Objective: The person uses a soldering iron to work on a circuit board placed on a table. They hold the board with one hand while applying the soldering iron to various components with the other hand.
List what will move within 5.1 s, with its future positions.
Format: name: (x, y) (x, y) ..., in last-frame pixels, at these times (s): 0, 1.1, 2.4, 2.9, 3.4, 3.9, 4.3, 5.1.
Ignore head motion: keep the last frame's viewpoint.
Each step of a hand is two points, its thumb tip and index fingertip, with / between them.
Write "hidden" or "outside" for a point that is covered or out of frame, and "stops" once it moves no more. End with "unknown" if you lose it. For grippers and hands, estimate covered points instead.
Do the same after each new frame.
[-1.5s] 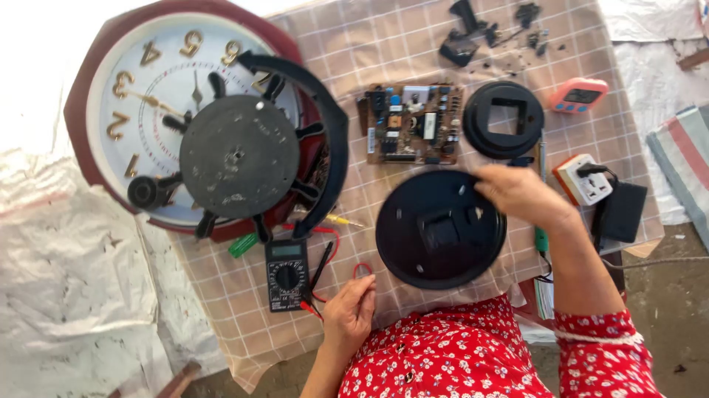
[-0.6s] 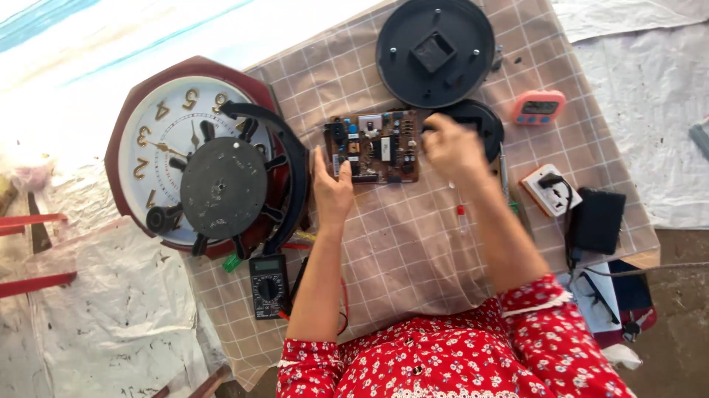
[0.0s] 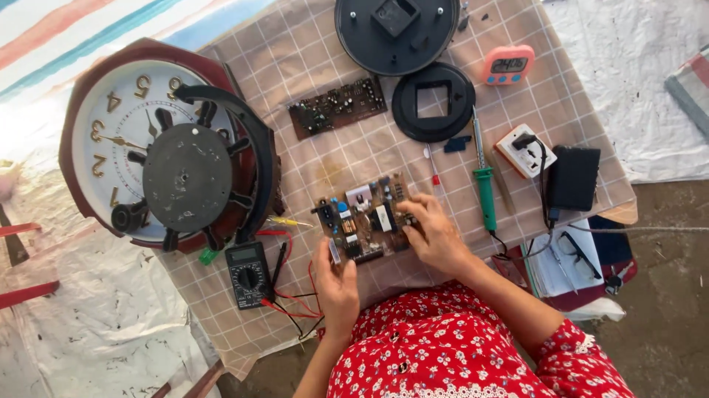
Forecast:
green-handled soldering iron: (483, 175) (484, 208) (360, 304) (359, 315) (364, 308) (367, 307) (411, 308) (494, 211)
left hand: (350, 264)/(325, 240) (374, 281)/(339, 246) (354, 317)/(352, 325) (352, 333)/(355, 317) (356, 324)/(360, 311) (360, 323)/(361, 309) (391, 322)/(398, 309) (367, 281)/(337, 240)
right hand: (407, 231)/(399, 207) (476, 222)/(483, 211) (551, 275)/(537, 259) (516, 306)/(502, 306) (562, 264)/(567, 266) (591, 256)/(587, 252) (465, 324)/(436, 279) (514, 216)/(507, 209)

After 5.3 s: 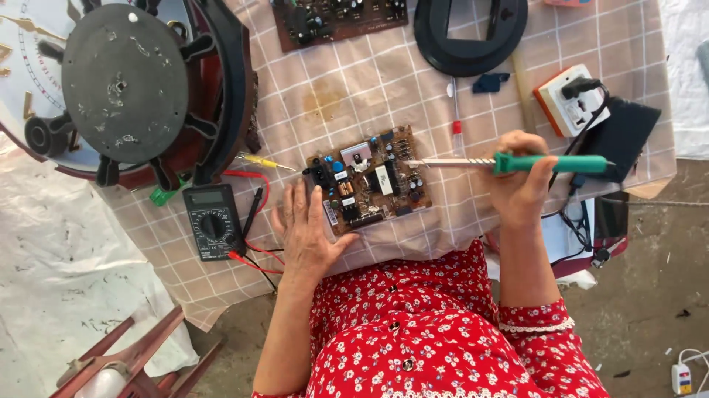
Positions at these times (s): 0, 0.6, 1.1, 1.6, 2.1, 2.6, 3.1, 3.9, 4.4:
green-handled soldering iron: (507, 164) (512, 143) (503, 147) (501, 147) (501, 148) (500, 149) (498, 138) (498, 140) (496, 145)
left hand: (357, 236)/(319, 187) (352, 233)/(320, 191) (360, 228)/(321, 199) (357, 227)/(321, 199) (360, 233)/(324, 208) (359, 240)/(325, 213) (357, 239)/(318, 213) (356, 237)/(321, 208) (339, 215)/(315, 179)
right hand: (557, 158)/(516, 148) (516, 133)/(511, 133) (502, 137)/(498, 139) (501, 139)/(497, 141) (501, 137)/(497, 138) (494, 135)/(494, 137) (494, 126)/(498, 132) (497, 125)/(496, 128) (497, 135)/(493, 135)

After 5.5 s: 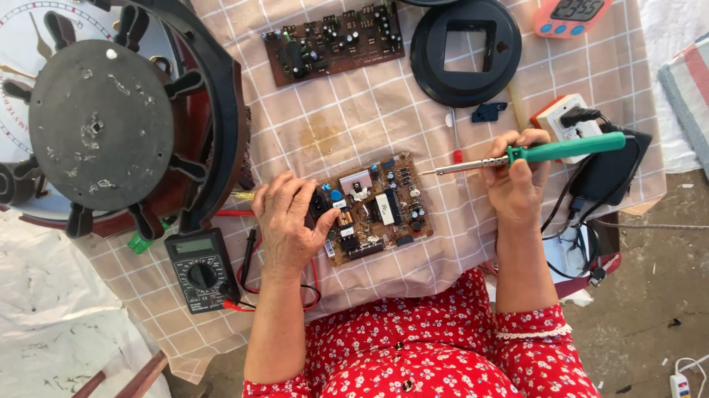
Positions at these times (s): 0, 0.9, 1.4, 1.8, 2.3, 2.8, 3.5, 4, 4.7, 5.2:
green-handled soldering iron: (521, 156) (518, 159) (519, 160) (520, 157) (548, 174) (526, 179) (511, 168) stops
left hand: (343, 211)/(316, 182) (362, 314)/(370, 305) (358, 311)/(365, 321) (394, 347)/(389, 360) (480, 273)/(504, 259) (442, 307)/(454, 302) (355, 265)/(302, 209) (357, 252)/(316, 200) (354, 261)/(326, 198) (356, 257)/(326, 202)
right hand: (521, 162)/(525, 145) (508, 164)/(517, 149) (508, 166)/(515, 152) (512, 163)/(519, 149) (537, 174)/(549, 165) (514, 177)/(524, 171) (500, 167)/(514, 158) stops

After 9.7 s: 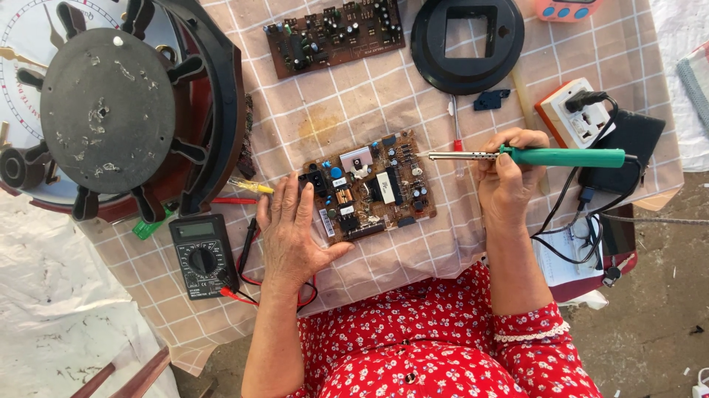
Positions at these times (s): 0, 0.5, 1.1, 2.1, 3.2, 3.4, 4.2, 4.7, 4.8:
right hand: (505, 150)/(519, 147) (506, 143)/(522, 140) (501, 150)/(517, 146) (517, 149)/(530, 147) (508, 154)/(522, 149) (510, 152)/(522, 148) (510, 152)/(523, 148) (516, 150)/(528, 148) (522, 151)/(533, 147)

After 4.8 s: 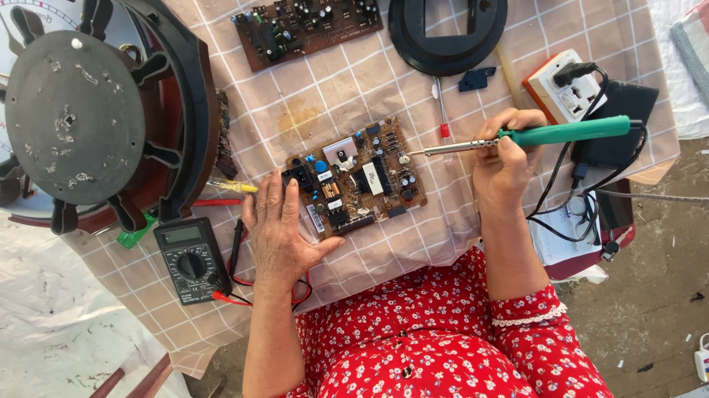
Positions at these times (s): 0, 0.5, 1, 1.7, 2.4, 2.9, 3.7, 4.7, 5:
right hand: (507, 134)/(518, 129) (499, 135)/(509, 129) (503, 132)/(503, 124) (500, 133)/(502, 127) (496, 131)/(503, 126) (510, 135)/(512, 131) (502, 134)/(506, 132) stops

